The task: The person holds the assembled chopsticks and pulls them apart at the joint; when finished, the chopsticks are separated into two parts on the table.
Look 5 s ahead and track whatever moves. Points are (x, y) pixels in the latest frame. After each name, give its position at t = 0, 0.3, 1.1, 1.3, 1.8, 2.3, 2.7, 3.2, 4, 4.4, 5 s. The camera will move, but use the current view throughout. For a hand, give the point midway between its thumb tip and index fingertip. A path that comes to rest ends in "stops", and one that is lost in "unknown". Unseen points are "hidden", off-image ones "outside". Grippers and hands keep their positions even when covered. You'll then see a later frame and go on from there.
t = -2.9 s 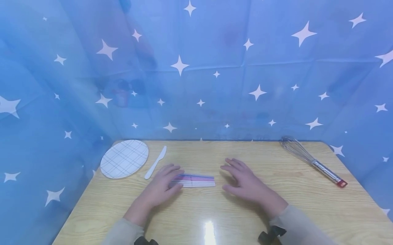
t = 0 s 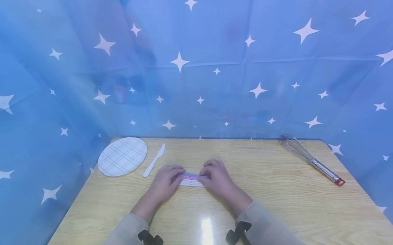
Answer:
blue chopstick handle half: (184, 174) (184, 173) (179, 170) (180, 170) (182, 172) (186, 170) (195, 170) (211, 168) (237, 166) stops
blue chopstick tip half: (198, 175) (198, 175) (200, 172) (200, 172) (201, 173) (206, 170) (217, 171) (233, 168) (259, 166) stops
left hand: (189, 174) (188, 174) (183, 170) (183, 171) (184, 173) (188, 172) (198, 172) (213, 170) (239, 167) stops
right hand: (203, 178) (204, 178) (206, 175) (207, 174) (207, 173) (211, 172) (222, 172) (238, 169) (264, 167) stops

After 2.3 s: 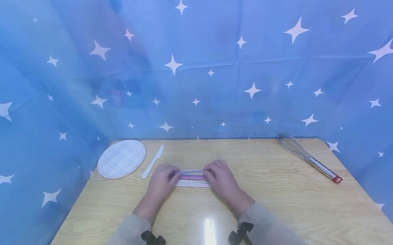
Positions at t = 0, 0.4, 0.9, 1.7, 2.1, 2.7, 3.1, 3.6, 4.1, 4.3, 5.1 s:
blue chopstick handle half: (183, 171) (192, 170) (208, 169) (234, 165) stops
blue chopstick tip half: (203, 171) (213, 171) (229, 168) (255, 165) (255, 165) (254, 165) (254, 165) (259, 163) stops
left hand: (185, 173) (196, 172) (211, 170) (235, 167) (236, 165) (235, 165) (235, 165) (233, 164) stops
right hand: (208, 172) (219, 172) (235, 169) (261, 166) (261, 166) (260, 166) (261, 166) (264, 164) stops

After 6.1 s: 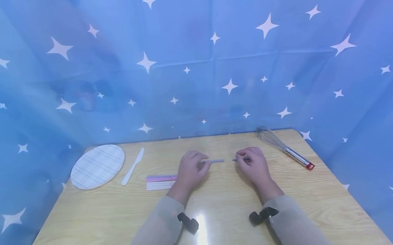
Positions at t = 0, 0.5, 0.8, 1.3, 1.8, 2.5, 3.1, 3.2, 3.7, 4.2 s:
left hand: (214, 161) (207, 162) (199, 165) (184, 166) (165, 170) (167, 174) (169, 176) (170, 176) (170, 175) (169, 172)
right hand: (242, 156) (223, 161) (213, 164) (194, 170) (186, 174) (185, 175) (186, 176) (186, 176) (186, 177) (187, 172)

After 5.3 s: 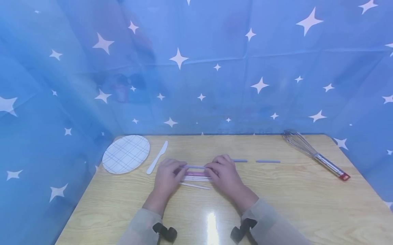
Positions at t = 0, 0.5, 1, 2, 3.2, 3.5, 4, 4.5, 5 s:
blue chopstick handle half: (189, 167) (190, 166) (195, 167) (217, 168) (238, 169) (242, 169) (245, 167) stops
blue chopstick tip half: (204, 167) (208, 167) (212, 167) (233, 169) (254, 170) (258, 169) (261, 169) (262, 170) (266, 166)
left hand: (193, 166) (195, 166) (198, 166) (217, 169) (237, 169) (241, 169) (246, 167) (243, 168) (242, 167)
right hand: (209, 170) (213, 169) (216, 169) (236, 170) (258, 171) (262, 171) (265, 171) (266, 170) (270, 167)

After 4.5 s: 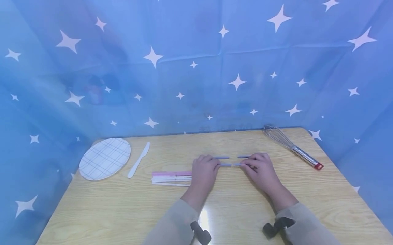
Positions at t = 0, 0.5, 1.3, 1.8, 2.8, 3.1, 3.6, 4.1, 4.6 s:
blue chopstick tip half: (241, 165) (245, 161) (246, 162) (245, 161) (249, 162) stops
left hand: (225, 164) (224, 164) (226, 162) (227, 161) (222, 162) (216, 162) (205, 163) (182, 164) (172, 170)
right hand: (247, 165) (250, 162) (252, 162) (251, 162) (235, 163) (229, 163) (216, 166) (202, 171) (195, 172)

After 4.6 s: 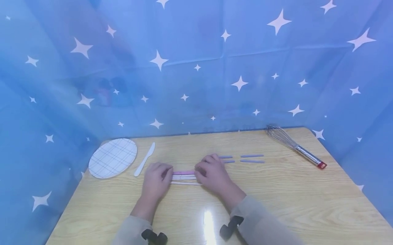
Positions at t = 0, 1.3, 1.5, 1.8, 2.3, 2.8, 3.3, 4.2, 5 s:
pink chopstick: (182, 172) (180, 172) (180, 172) (180, 172) (180, 172) (180, 169) (181, 170) (182, 169) (192, 169)
right hand: (199, 171) (197, 173) (197, 173) (197, 174) (198, 172) (199, 170) (198, 170) (201, 170) (208, 170)

